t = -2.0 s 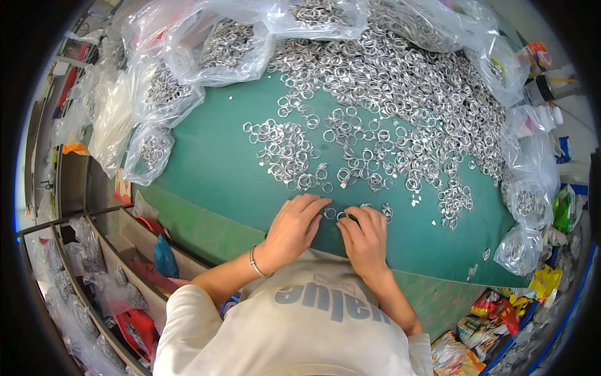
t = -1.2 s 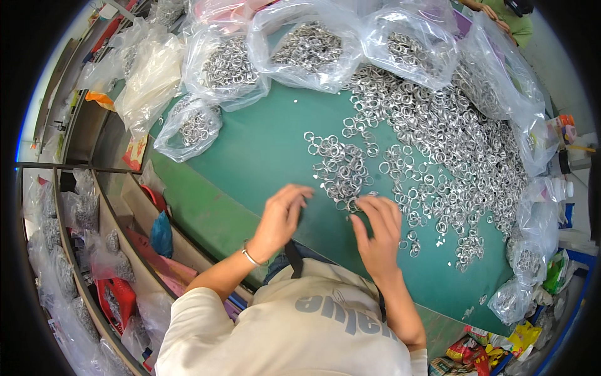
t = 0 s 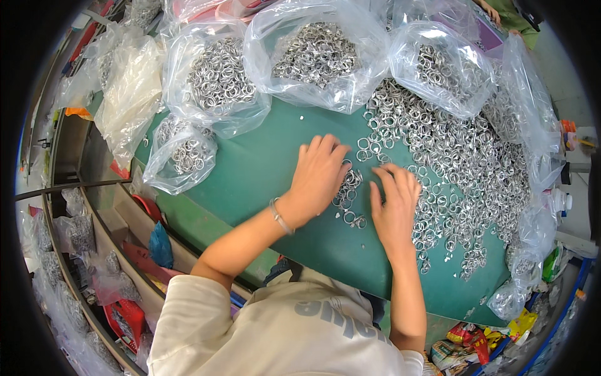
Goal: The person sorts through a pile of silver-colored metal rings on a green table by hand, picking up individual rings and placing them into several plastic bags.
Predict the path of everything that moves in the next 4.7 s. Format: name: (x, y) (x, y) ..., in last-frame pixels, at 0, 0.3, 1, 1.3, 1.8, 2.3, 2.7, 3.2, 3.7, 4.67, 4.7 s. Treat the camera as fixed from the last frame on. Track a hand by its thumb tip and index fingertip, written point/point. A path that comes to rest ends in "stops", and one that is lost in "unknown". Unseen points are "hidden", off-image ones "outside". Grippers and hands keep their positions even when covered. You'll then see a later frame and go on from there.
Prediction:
small bunch of large silver rings: hidden hidden (293, 215) (278, 211) (271, 203) (263, 195) (266, 193) (263, 172) (259, 170) (252, 166) (252, 166)
left hand: (341, 171)/(347, 159) (343, 170)/(346, 165) (297, 184)/(304, 176) (291, 216)/(293, 200) (309, 162)/(317, 150) (266, 184)/(276, 175) (271, 204)/(279, 189) (275, 189)/(277, 181) (278, 172)/(278, 155) (297, 235)/(300, 216) (300, 236)/(302, 216)
right hand: (379, 187)/(381, 174) (370, 147)/(370, 138) (302, 217)/(298, 210) (347, 174)/(349, 170) (382, 151)/(389, 148) (400, 159)/(401, 156) (305, 205)/(303, 197) (376, 196)/(378, 188) (369, 200)/(374, 189) (332, 224)/(338, 207) (345, 218)/(353, 201)

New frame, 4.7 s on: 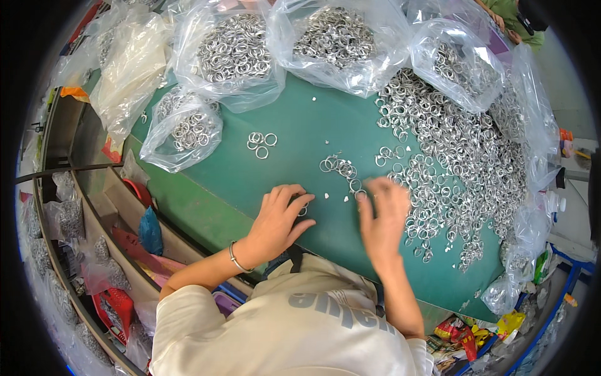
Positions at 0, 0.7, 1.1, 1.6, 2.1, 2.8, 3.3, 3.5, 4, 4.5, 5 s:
left hand: (305, 219)/(310, 198) (365, 156)/(377, 148) (347, 186)/(356, 178) (365, 193)/(379, 184) (324, 191)/(336, 180) (285, 192)/(297, 174) (262, 152)/(272, 127) (276, 163)/(278, 141) (382, 182)/(407, 165) (372, 194)/(396, 186) (372, 186)/(391, 178)
right hand: (353, 203)/(363, 186) (416, 196)/(421, 188) (401, 189)/(409, 175) (417, 210)/(424, 201) (415, 200)/(422, 191) (351, 189)/(352, 181) (286, 157)/(282, 148) (339, 185)/(340, 165) (391, 224)/(404, 196) (383, 236)/(397, 212) (421, 186)/(419, 178)

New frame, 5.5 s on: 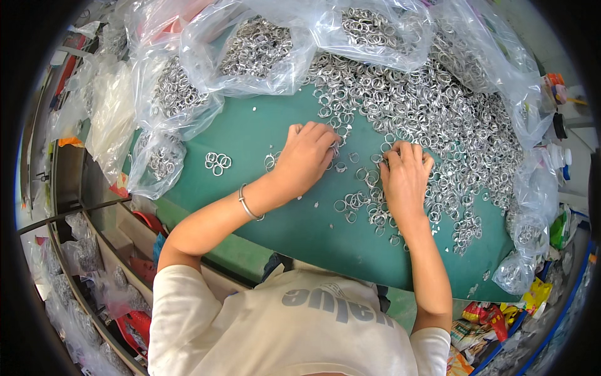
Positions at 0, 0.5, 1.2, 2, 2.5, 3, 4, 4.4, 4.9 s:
tangled bunch of silver rings: hidden hidden hidden (348, 168) (335, 237) (436, 262) (412, 236) stops
small bunch of silver rings: (257, 211) (257, 211) (259, 205) (261, 198) (248, 200) stops
left hand: (328, 153)/(338, 141) (309, 150)/(319, 134) (286, 218)/(285, 205) (274, 211)/(275, 195) (299, 209)/(306, 195) (349, 226)/(362, 213) (380, 241)/(391, 229) (373, 244)/(385, 230) (390, 234)/(401, 226)
right hand: (385, 162)/(387, 158) (359, 187)/(358, 182) (349, 171)/(350, 165) (352, 176)/(353, 168) (336, 244)/(336, 229) (436, 267)/(446, 259) (412, 241)/(417, 236) (399, 240)/(411, 225) (410, 251)/(418, 242)

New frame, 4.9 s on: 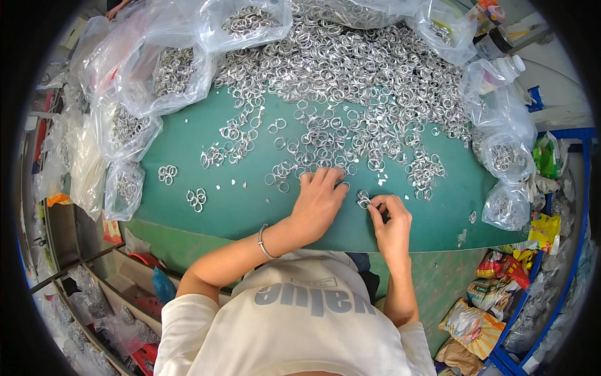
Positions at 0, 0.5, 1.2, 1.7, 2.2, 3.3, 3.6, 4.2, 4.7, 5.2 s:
tangled bunch of silver rings: (363, 199) (364, 199) (367, 206) (365, 206) (367, 214) (357, 219) (355, 211) (355, 217) (367, 213) (371, 204)
left hand: (339, 199)/(346, 186) (345, 209)/(352, 197) (356, 213)/(366, 200) (364, 215)/(363, 200) (356, 220)/(360, 215) (345, 212)/(353, 206) (342, 205)/(348, 200) (340, 215)/(347, 209) (332, 198)/(338, 192) (347, 208)/(355, 192)
right hand: (369, 211)/(374, 200) (375, 202)/(378, 194) (375, 200)/(372, 198) (373, 202)/(371, 200) (372, 203)/(367, 202) (360, 209)/(354, 203) (356, 218)/(352, 196) (358, 217)/(357, 208) (370, 205)/(363, 203) (375, 204)/(368, 198)

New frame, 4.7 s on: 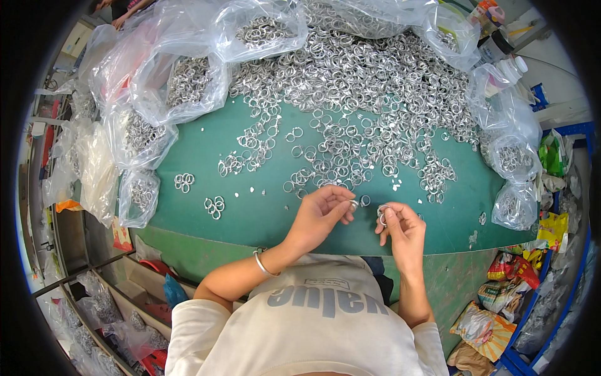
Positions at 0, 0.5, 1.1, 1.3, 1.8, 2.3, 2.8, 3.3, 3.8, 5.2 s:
tangled bunch of silver rings: (382, 217) (386, 209) (380, 219) (380, 220) (375, 226) (378, 229) (383, 226) (386, 217) (377, 223) (366, 232)
left hand: (349, 204)/(355, 198) (363, 214)/(371, 198) (372, 211)/(376, 208) (372, 216)/(375, 212) (374, 220)/(377, 217) (374, 217)/(381, 218) (374, 232)/(379, 220) (378, 226)/(377, 216) (367, 225)/(371, 219) (358, 234)/(366, 229)
right hand: (385, 210)/(378, 208) (390, 209)/(383, 203) (387, 226)/(383, 208) (384, 230)/(383, 212) (378, 231)/(382, 221) (386, 227)/(385, 223) (391, 221)/(387, 219) (386, 222)/(391, 211) (380, 224)/(382, 215) (370, 228)/(366, 218)

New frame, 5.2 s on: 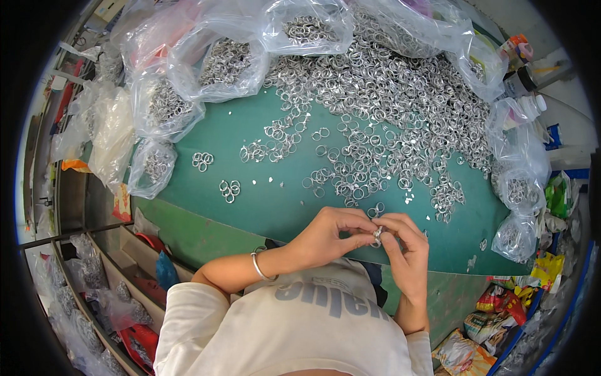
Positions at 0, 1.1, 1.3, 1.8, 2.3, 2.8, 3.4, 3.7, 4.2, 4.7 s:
single silver ring: hidden (293, 209) (254, 199) (204, 192) (200, 193) stops
silver ring with ornament: hidden (212, 187) (203, 187) (200, 187) (227, 173) hidden hidden hidden hidden hidden
left hand: (368, 238)/(376, 235) (209, 188)/(212, 184) (201, 187)/(203, 184) (197, 187)/(200, 181) (222, 176)/(225, 172) (306, 184)/(311, 167) (293, 177)/(291, 147) (323, 178)/(332, 157) (356, 185)/(361, 172) (356, 182)/(361, 172)
right hand: (380, 234)/(379, 224) (307, 205)/(302, 201) (269, 195)/(266, 190) (215, 189)/(216, 185) (266, 173)/(257, 159) (375, 184)/(376, 177) (398, 192)/(401, 177) (386, 186)/(387, 180) (404, 187)/(402, 184) (386, 193)/(384, 191)

